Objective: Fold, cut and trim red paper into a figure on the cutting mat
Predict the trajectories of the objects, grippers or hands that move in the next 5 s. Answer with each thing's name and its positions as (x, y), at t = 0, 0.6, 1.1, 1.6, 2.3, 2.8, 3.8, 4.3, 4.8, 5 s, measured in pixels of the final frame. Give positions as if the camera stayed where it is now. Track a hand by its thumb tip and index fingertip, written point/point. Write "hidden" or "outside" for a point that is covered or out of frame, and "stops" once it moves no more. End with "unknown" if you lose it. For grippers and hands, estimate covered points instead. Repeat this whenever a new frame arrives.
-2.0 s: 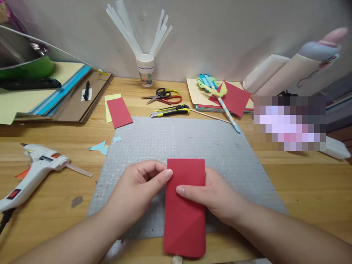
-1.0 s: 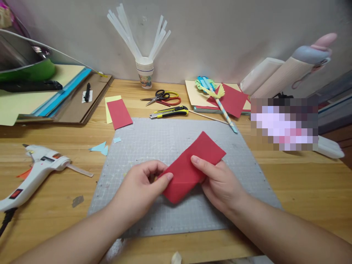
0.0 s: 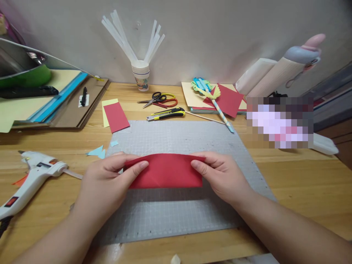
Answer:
creased red paper sheet: (167, 171) (167, 175) (169, 170) (169, 171) (165, 177) (176, 197) (178, 176) stops
right hand: (190, 160)/(180, 161) (188, 161)/(185, 160) (190, 158)/(188, 159) (190, 158)/(188, 158) (186, 170)/(190, 171) (179, 179)/(188, 188) (181, 163)/(187, 171) stops

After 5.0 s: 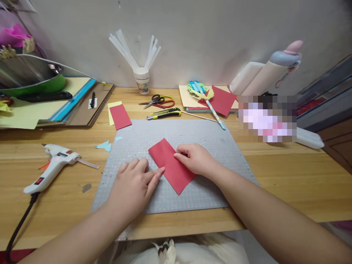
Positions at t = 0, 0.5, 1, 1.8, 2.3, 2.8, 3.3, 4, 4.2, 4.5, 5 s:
creased red paper sheet: (172, 165) (171, 165) (172, 169) (167, 158) (170, 163) (173, 168) (172, 168) (172, 171) stops
left hand: (159, 174)/(162, 170) (146, 154)/(147, 153) (151, 168)/(160, 166) (162, 168)/(163, 168) (162, 167)/(162, 168) (161, 167)/(161, 167) (148, 165)/(150, 162) (154, 189)/(172, 188) (150, 188)/(166, 186) (137, 191)/(156, 187) (117, 196)/(143, 193)
right hand: (176, 155)/(181, 161) (176, 155)/(182, 161) (186, 141)/(182, 136) (169, 182)/(163, 179) (173, 187)/(167, 184) (199, 206)/(188, 200) (189, 182)/(185, 164) (186, 162)/(176, 153) stops

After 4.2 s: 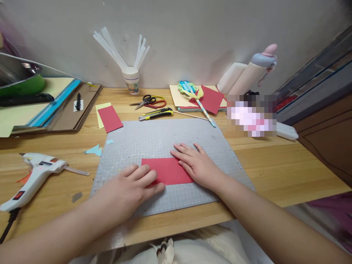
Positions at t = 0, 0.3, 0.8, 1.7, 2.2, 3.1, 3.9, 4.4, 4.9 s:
creased red paper sheet: (167, 171) (167, 171) (167, 172) (168, 173) (169, 173) (165, 181) (161, 168) stops
left hand: (147, 191)/(163, 187) (133, 195)/(153, 189) (112, 203)/(139, 196) (144, 189)/(149, 189) (149, 176)/(141, 157) (131, 201)/(152, 186) (139, 185)/(155, 173) (148, 185)/(159, 173) (144, 181)/(159, 174)
right hand: (181, 161)/(171, 153) (181, 161)/(171, 153) (182, 160)/(171, 153) (186, 162)/(179, 141) (182, 163)/(175, 152) (192, 193)/(175, 177) (179, 166)/(187, 170) (177, 175)/(172, 163) (174, 191)/(165, 184)

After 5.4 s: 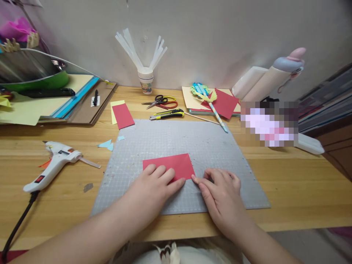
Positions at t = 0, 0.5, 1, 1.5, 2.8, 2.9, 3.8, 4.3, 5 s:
creased red paper sheet: (169, 166) (168, 168) (168, 170) (168, 170) (168, 169) (168, 169) (167, 179) stops
left hand: (167, 192)/(183, 182) (154, 193)/(172, 185) (119, 202)/(146, 193) unknown
right hand: (203, 184)/(193, 181) (204, 184)/(193, 182) (204, 185)/(192, 182) (201, 184)/(192, 184) (208, 184)/(199, 181) (209, 184)/(200, 182) (198, 178)/(189, 176) (200, 177)/(196, 187) (196, 169)/(191, 152)

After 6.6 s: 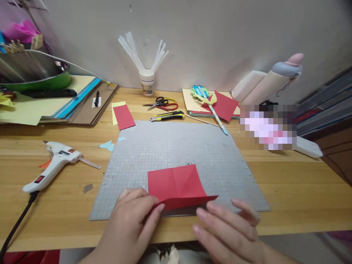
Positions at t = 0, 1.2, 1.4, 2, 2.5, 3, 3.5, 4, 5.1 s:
creased red paper sheet: (176, 188) (170, 182) stops
left hand: (159, 205)/(160, 214) (153, 181)/(160, 172) (154, 182)/(159, 173) (155, 182)/(157, 181) (155, 183)/(157, 185) stops
right hand: (209, 230)/(188, 225) (186, 198)/(168, 182) (185, 196)/(169, 181) (181, 193)/(168, 180) stops

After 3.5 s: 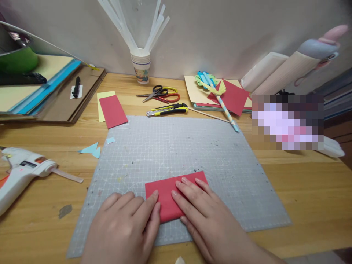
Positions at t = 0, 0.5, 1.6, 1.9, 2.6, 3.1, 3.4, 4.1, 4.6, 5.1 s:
left hand: (155, 206)/(157, 204) (155, 206)/(156, 206) (154, 205)/(156, 204) (153, 205)/(156, 205) (153, 205)/(157, 204) (155, 207)/(158, 202) (157, 203)/(165, 184) (160, 185)/(174, 183) (160, 184)/(174, 183) (170, 175)/(174, 179)
right hand: (189, 213)/(173, 196) (187, 213)/(172, 196) (187, 213)/(172, 194) (188, 214)/(172, 194) (189, 212)/(172, 194) (187, 211)/(171, 194) (186, 212)/(171, 194) (186, 212)/(170, 191) (183, 217)/(170, 191) (192, 210)/(179, 191)

